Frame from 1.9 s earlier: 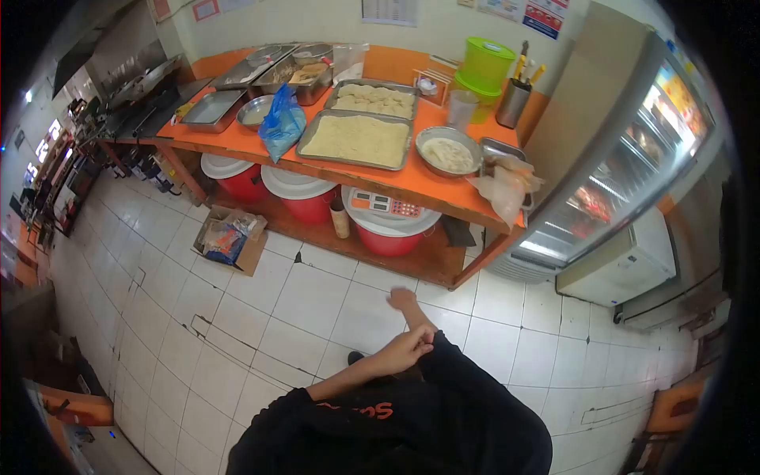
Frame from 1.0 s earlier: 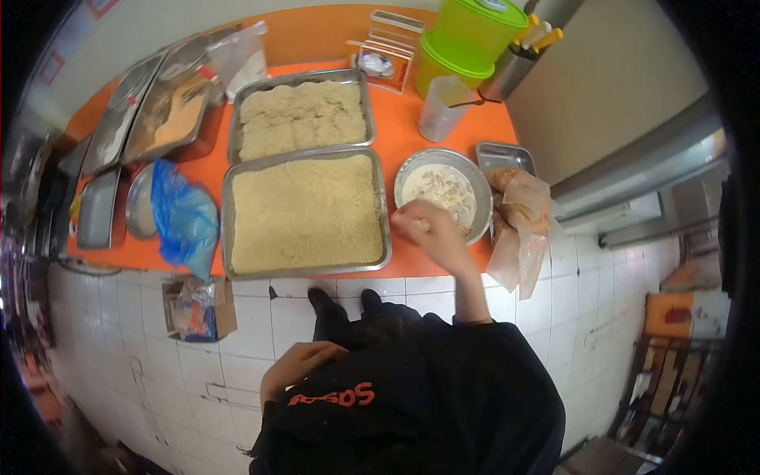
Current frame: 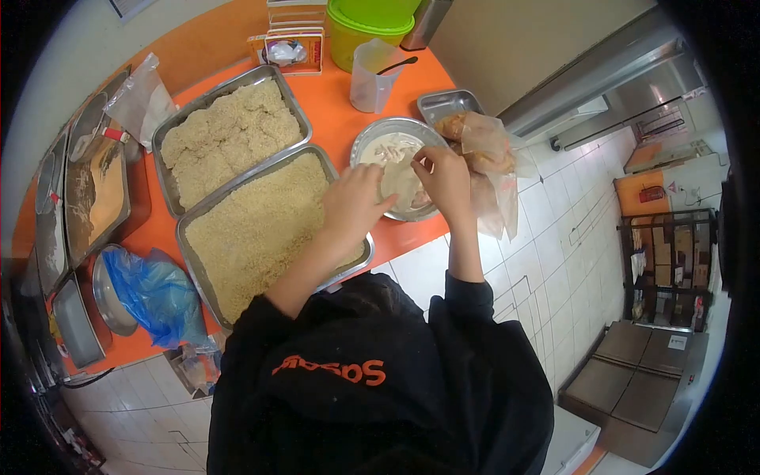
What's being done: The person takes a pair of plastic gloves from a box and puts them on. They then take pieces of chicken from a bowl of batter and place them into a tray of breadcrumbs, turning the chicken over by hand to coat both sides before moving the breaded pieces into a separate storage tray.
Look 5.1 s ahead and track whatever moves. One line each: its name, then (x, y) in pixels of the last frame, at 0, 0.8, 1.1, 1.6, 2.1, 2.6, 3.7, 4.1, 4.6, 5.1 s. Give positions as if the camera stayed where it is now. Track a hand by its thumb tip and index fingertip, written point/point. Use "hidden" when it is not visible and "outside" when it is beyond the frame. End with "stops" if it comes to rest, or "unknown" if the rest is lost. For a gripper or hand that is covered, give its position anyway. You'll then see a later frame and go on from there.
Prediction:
clear plastic glove: hidden hidden hidden (284, 56) (285, 56) (293, 78) (192, 69) (238, 51) stops
batter-stained plastic glove: (401, 184) (409, 179) (416, 176) (410, 193) stops
orange glove box in white wire rack: (289, 50) (289, 50) (289, 50) (289, 50) (289, 50) (289, 50) (290, 36) (302, 43) stops
left hand: (392, 192)/(379, 177) (409, 206)/(408, 198) (405, 192)/(398, 182) (284, 52)/(288, 64) (288, 64)/(291, 68) (272, 66)/(276, 72) (202, 56)/(194, 60) (268, 48)/(270, 30) (272, 56)/(269, 33) (275, 52)/(272, 32)
right hand: (414, 163)/(418, 162) (434, 173)/(409, 162) (434, 174)/(412, 166) (446, 215)/(431, 208) (463, 205)/(446, 202) (441, 174)/(430, 168) (283, 58)/(277, 45) (289, 67)/(290, 65) (284, 64)/(290, 56) (281, 68)/(284, 65)

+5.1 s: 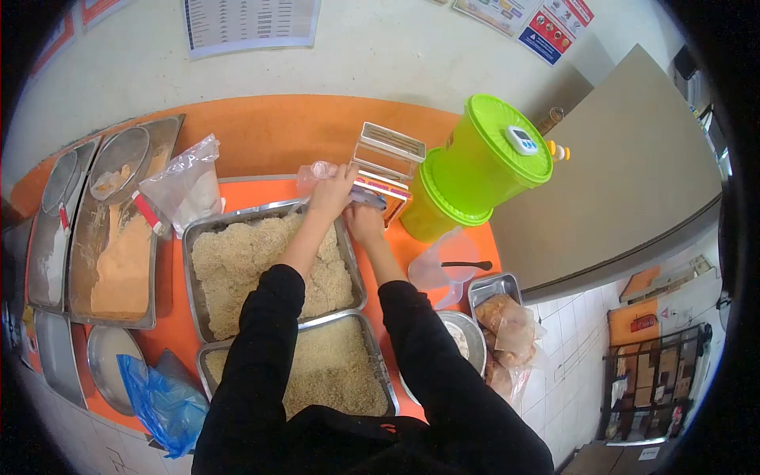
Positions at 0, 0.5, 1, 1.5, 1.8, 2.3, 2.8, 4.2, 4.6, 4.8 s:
clear plastic glove: (315, 177) (307, 187) (229, 339) outside outside outside outside outside outside (354, 461)
left hand: (348, 191)/(353, 166) (307, 216)/(296, 165) (219, 360)/(156, 304) outside outside outside outside outside outside/(339, 435) (301, 471)/(332, 418)
right hand: (348, 210)/(352, 205) (363, 213)/(366, 201) (284, 341)/(269, 333) outside outside outside outside outside outside outside

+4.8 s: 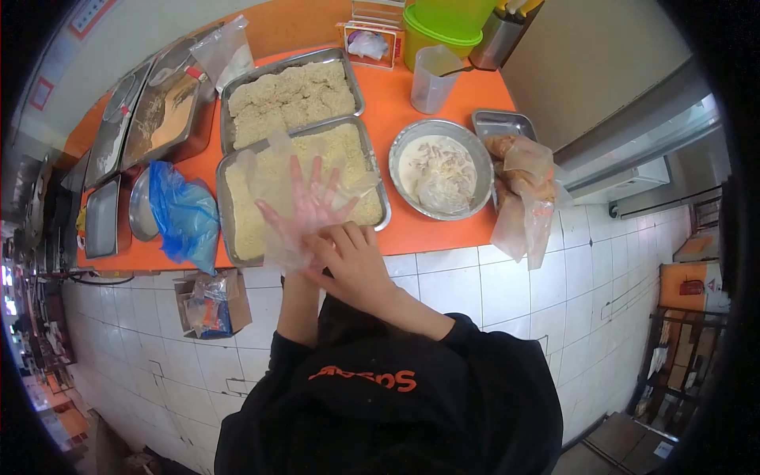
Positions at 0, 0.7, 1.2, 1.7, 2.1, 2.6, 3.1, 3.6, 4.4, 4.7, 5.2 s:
clear plastic glove: (303, 202) (281, 151) hidden hidden hidden hidden hidden hidden hidden hidden hidden
batter-stained plastic glove: (444, 190) (444, 190) (448, 195) (440, 196) (443, 177) (448, 184) (448, 171) (451, 168) (451, 178) (456, 168) (462, 172)
left hand: (249, 204)/(294, 156) (262, 126)/(288, 100) (434, 202)/(444, 187) (450, 172)/(459, 166) (448, 200)/(455, 197) (456, 147)/(466, 138) (471, 173)/(487, 162) (459, 181)/(455, 171) (470, 208)/(478, 200) (461, 204)/(460, 190) (457, 201)/(461, 189)
right hand: (312, 268)/(313, 245) (271, 222)/(266, 202) (457, 208)/(462, 200) (444, 189)/(446, 183) (470, 176)/(441, 162) (452, 176)/(448, 178) (438, 181)/(444, 168) (479, 146)/(451, 144) (440, 178)/(451, 161) (471, 155)/(460, 153) (477, 166)/(463, 155)

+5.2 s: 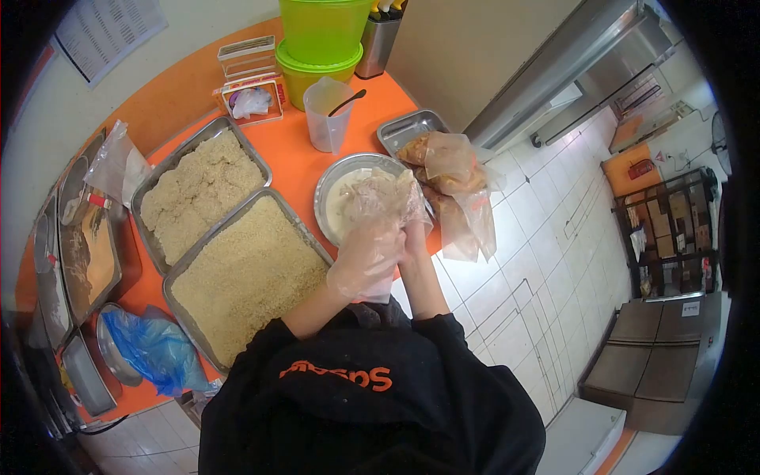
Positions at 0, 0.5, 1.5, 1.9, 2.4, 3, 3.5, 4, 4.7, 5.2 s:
batter-stained plastic glove: (389, 202) (405, 208) hidden hidden hidden hidden hidden hidden hidden hidden
chicken piece: hidden hidden (377, 228) (377, 230) (373, 211) (371, 201) (368, 209) (379, 200) (261, 258) (235, 289)
left hand: (400, 244)/(398, 231) (408, 284)/(412, 274) (245, 313)/(234, 303) (233, 315)/(225, 301) (209, 317)/(206, 303) (222, 297)/(217, 281) (235, 290)/(232, 275) (229, 300)/(227, 287) (207, 341)/(201, 329) (280, 333)/(287, 321)
right hand: (403, 194)/(385, 187) (416, 189)/(408, 170) (376, 224)/(373, 217) (387, 209)/(386, 207) (369, 197)/(367, 190) (375, 183)/(378, 178) (355, 199)/(359, 191) (397, 187)/(396, 181) (238, 269)/(238, 259) (266, 240)/(286, 189)

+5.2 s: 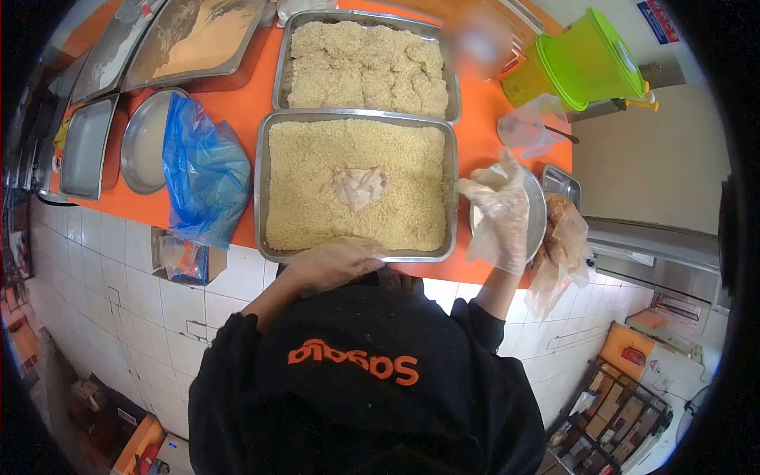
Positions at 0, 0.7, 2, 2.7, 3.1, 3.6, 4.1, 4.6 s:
chicken piece: (360, 186) (364, 182) hidden (365, 187) (366, 181) (348, 184) (347, 183) (374, 170)
left hand: (378, 264)/(381, 253) (417, 211)/(420, 177) (317, 169)/(318, 148) (398, 202)/(390, 157) (373, 185)/(377, 146) (304, 223)/(297, 197) (364, 191)/(370, 163) (386, 174)/(381, 164)
right hand: (463, 185)/(498, 157) (528, 210)/(553, 197) (543, 224)/(566, 216) (538, 227)/(562, 215) (539, 227)/(559, 215) (542, 221)/(554, 211) (541, 217)/(556, 205) (540, 225)/(560, 210)

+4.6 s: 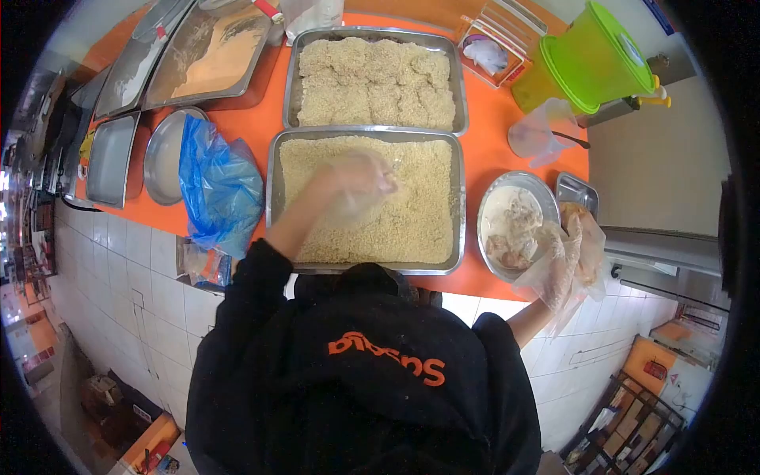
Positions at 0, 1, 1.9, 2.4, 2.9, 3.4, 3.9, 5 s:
chicken piece: (382, 184) (349, 198) (428, 40) hidden hidden hidden hidden hidden
chicken piece: hidden hidden (530, 252) (530, 252) (518, 254) (537, 238) (523, 226) (540, 233)
left hand: (391, 188)/(387, 178) (352, 206)/(338, 188) (426, 43)/(426, 28) (348, 162)/(344, 158) (358, 178)/(359, 169) (349, 187)/(350, 181) (361, 187)/(364, 182) (349, 195)/(350, 191)
right hand: (550, 236)/(572, 220) (549, 236)/(568, 221) (550, 242)/(572, 231) (548, 255)/(549, 250) (508, 253)/(512, 253) (543, 233)/(544, 222) (523, 224)/(524, 222) (545, 228)/(547, 220)

